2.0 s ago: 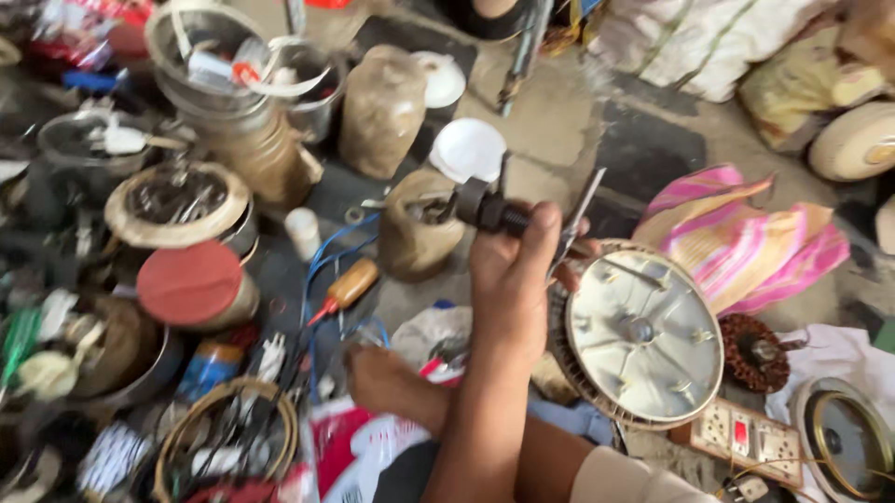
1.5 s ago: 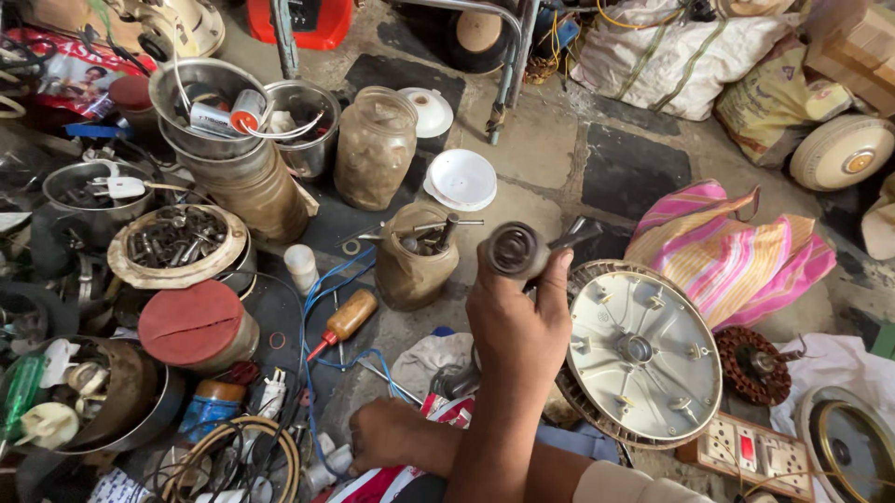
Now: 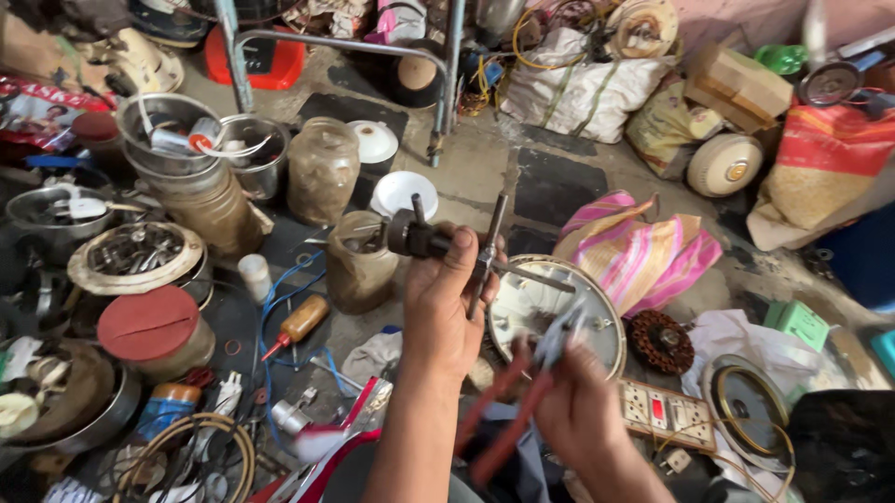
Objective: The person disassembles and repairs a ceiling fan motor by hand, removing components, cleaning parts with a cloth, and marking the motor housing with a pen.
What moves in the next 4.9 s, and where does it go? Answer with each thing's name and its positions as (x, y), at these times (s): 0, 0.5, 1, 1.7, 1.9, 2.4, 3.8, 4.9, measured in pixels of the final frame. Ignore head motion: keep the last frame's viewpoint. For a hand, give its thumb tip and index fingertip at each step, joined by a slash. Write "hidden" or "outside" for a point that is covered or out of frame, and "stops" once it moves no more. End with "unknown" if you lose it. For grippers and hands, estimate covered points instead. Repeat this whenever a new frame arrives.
T-handled threaded bearing puller: (450, 247) (504, 273) (521, 275) (507, 281) (507, 286) (518, 290) (500, 288) (438, 265)
dark steel puller cup: (400, 232) (468, 252) (488, 252) (485, 248) (482, 254) (498, 260) (473, 264) (406, 248)
red-handled pliers: (531, 374) (595, 419) (566, 497) (582, 434) (603, 438) (607, 444) (589, 424) (638, 477)
thin steel pin: (540, 278) (575, 317) (566, 327) (534, 339) (536, 349) (542, 357) (540, 334) (596, 353)
left hand: (460, 236)/(465, 239) (517, 261)/(525, 269) (539, 269)/(538, 277) (534, 267)/(520, 286) (534, 276)/(520, 290) (545, 290)/(538, 295) (522, 273)/(507, 289) (462, 237)/(457, 253)
right hand: (563, 343)/(536, 347) (585, 382)/(581, 357) outside/(540, 490) outside/(589, 496) outside/(623, 502) outside/(606, 476) (609, 502)/(579, 447) outside

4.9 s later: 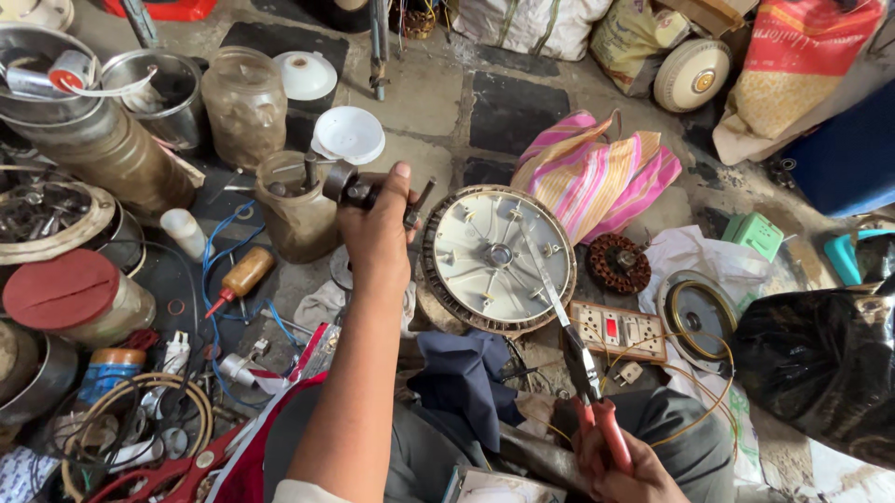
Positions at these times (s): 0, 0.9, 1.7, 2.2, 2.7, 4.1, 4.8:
T-handled threaded bearing puller: (378, 198) (418, 219) (427, 228) (466, 232) (522, 255) (505, 260) (512, 260)
dark steel puller cup: (340, 182) (395, 193) (397, 201) (444, 210) (532, 249) (527, 278) (534, 278)
red-handled pliers: (592, 395) (560, 361) (554, 356) (548, 362) (530, 377) stops
thin steel pin: (545, 279) (527, 283) (521, 281) (513, 290) (502, 296) stops
small ball bearing: hidden hidden (393, 195) (443, 205) (534, 247) hidden hidden
left hand: (400, 167)/(398, 186) (470, 206)/(468, 193) (457, 195)/(463, 190) (485, 208)/(463, 197) (515, 234)/(507, 232) (514, 219)/(495, 233) (516, 218)/(499, 235)
right hand: (597, 480)/(594, 467) (558, 415)/(555, 375) (560, 425)/(554, 383) (565, 429)/(555, 405) (587, 415)/(596, 375) (515, 304)/(555, 238) (578, 284)/(584, 283)

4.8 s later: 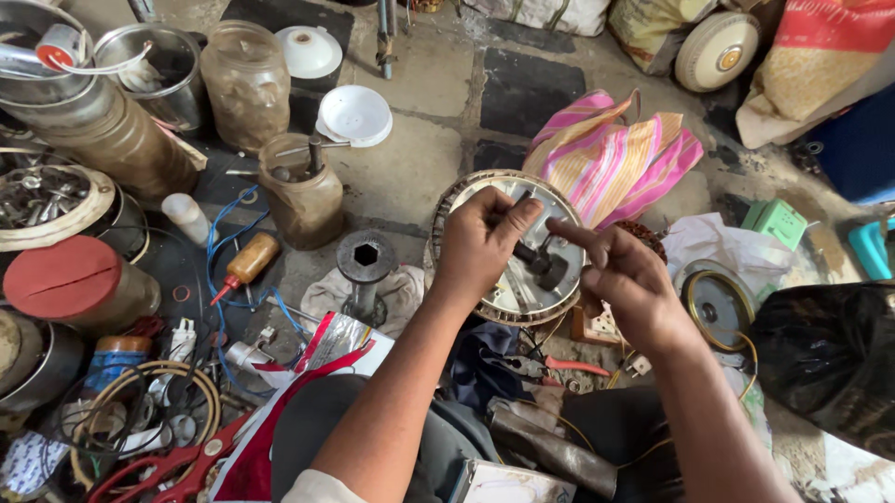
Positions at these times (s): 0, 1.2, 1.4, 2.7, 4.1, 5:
T-handled threaded bearing puller: (529, 251) (513, 254) (512, 260) (515, 261) (502, 231) (494, 238)
dark steel puller cup: (551, 271) (544, 271) (536, 280) (539, 282) (515, 249) (500, 280)
heavy steel cylinder bar: (554, 451) (554, 451) (554, 451) (554, 451) (554, 451) (532, 440)
left hand: (534, 208)/(515, 225) (514, 202)/(507, 227) (521, 214)/(508, 236) (521, 214)/(509, 235) (517, 192)/(511, 218) (531, 228)/(493, 221)
right hand: (598, 280)/(605, 278) (580, 331)/(574, 314) (600, 304)/(605, 285) (588, 288)/(589, 287) (575, 346)/(576, 331) outside/(536, 434)

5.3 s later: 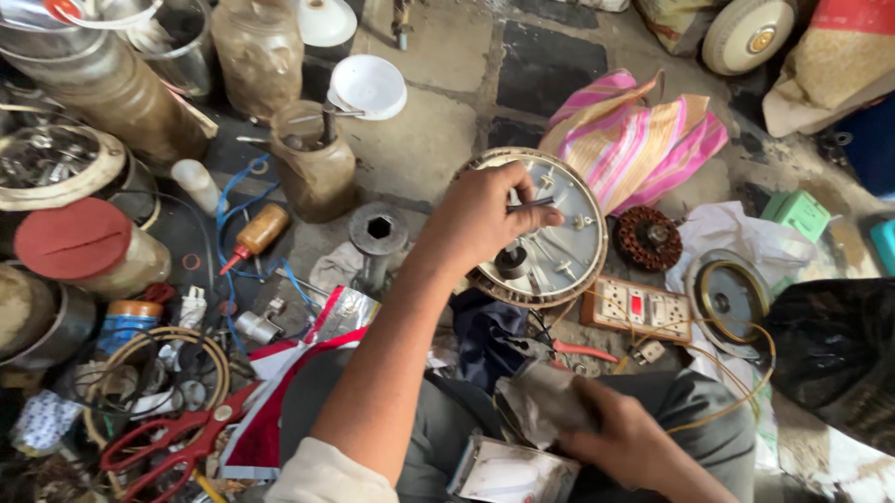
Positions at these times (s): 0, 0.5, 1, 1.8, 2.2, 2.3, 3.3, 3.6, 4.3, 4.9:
T-handled threaded bearing puller: (515, 217) (514, 218) (530, 223) (555, 230) (572, 218) (562, 216) (476, 200) (439, 177) (448, 191) (468, 197)
dark steel puller cup: (510, 260) (504, 256) (519, 243) (536, 257) (528, 233) (525, 227) (505, 170) (510, 175) (540, 181) (554, 192)
heavy steel cylinder bar: (562, 401) (595, 286) (653, 310) (601, 311) (603, 304) (653, 310) (534, 412) stops
left hand: (561, 223)/(520, 207) (571, 218)/(524, 187) (588, 194)/(550, 150) (586, 179)/(574, 164) (581, 174)/(576, 158) (573, 169)/(577, 155) (436, 146)/(454, 148) (361, 112)/(428, 132) (374, 120)/(435, 146) (424, 120)/(471, 159)
right hand: (572, 434)/(571, 387) (601, 323)/(617, 275) (619, 338)/(658, 289) (591, 342)/(618, 303) (600, 336)/(635, 288) (611, 337)/(656, 292) (558, 237)/(572, 205) (502, 201)/(509, 152) (534, 191)/(548, 184) (581, 185)/(558, 191)

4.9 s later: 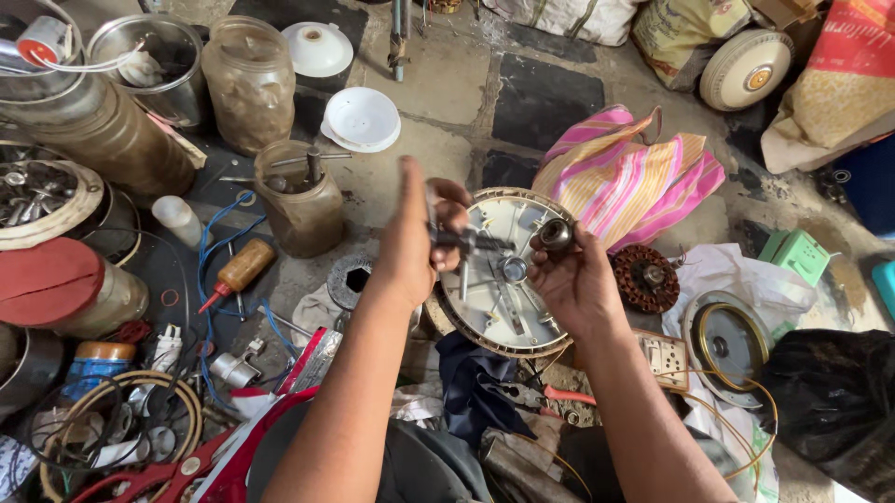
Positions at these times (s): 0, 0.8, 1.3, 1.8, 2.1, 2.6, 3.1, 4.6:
T-handled threaded bearing puller: (466, 242) (522, 273) (537, 288) (534, 283) (528, 271) (485, 247) (487, 252) (482, 225)
dark steel puller cup: (555, 235) (548, 245) (553, 242) (550, 248) (558, 235) (580, 237) (539, 258) (576, 268)
small ball bearing: (554, 231) hidden hidden hidden hidden (529, 307) stops
left hand: (421, 162)/(469, 200) (546, 268)/(533, 243) (551, 259)/(539, 252) (557, 278)/(541, 228) (550, 254)/(539, 229) (475, 197)/(470, 200) (478, 196)/(477, 202) (477, 198)/(467, 204)
right hand: (583, 225)/(558, 231) (568, 244)/(550, 239) (575, 245)/(556, 245) (585, 236)/(559, 243) (592, 228)/(564, 235) (614, 229)/(579, 232) (522, 283)/(545, 236) (563, 273)/(562, 242)

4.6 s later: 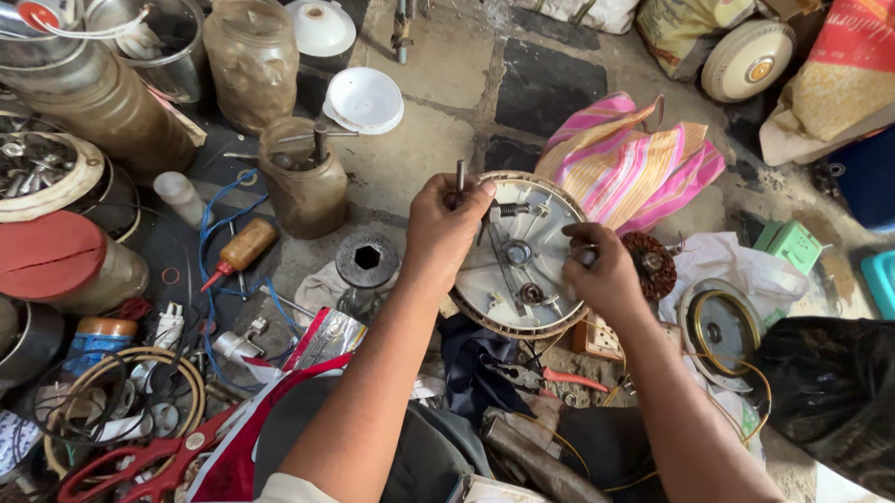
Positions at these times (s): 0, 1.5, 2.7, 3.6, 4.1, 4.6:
T-handled threaded bearing puller: (492, 210) (517, 244) (517, 234) (532, 229) stops
left hand: (489, 183)/(478, 188) (533, 208)/(514, 206) (522, 200)/(505, 197) (530, 203)/(516, 209) (520, 199)/(509, 214) (521, 200)/(510, 209)
right hand: (569, 262)/(569, 230) (547, 233)/(528, 250) (548, 237)/(526, 238) (552, 229)/(535, 236) (577, 228)/(556, 228) (556, 237)/(542, 232)

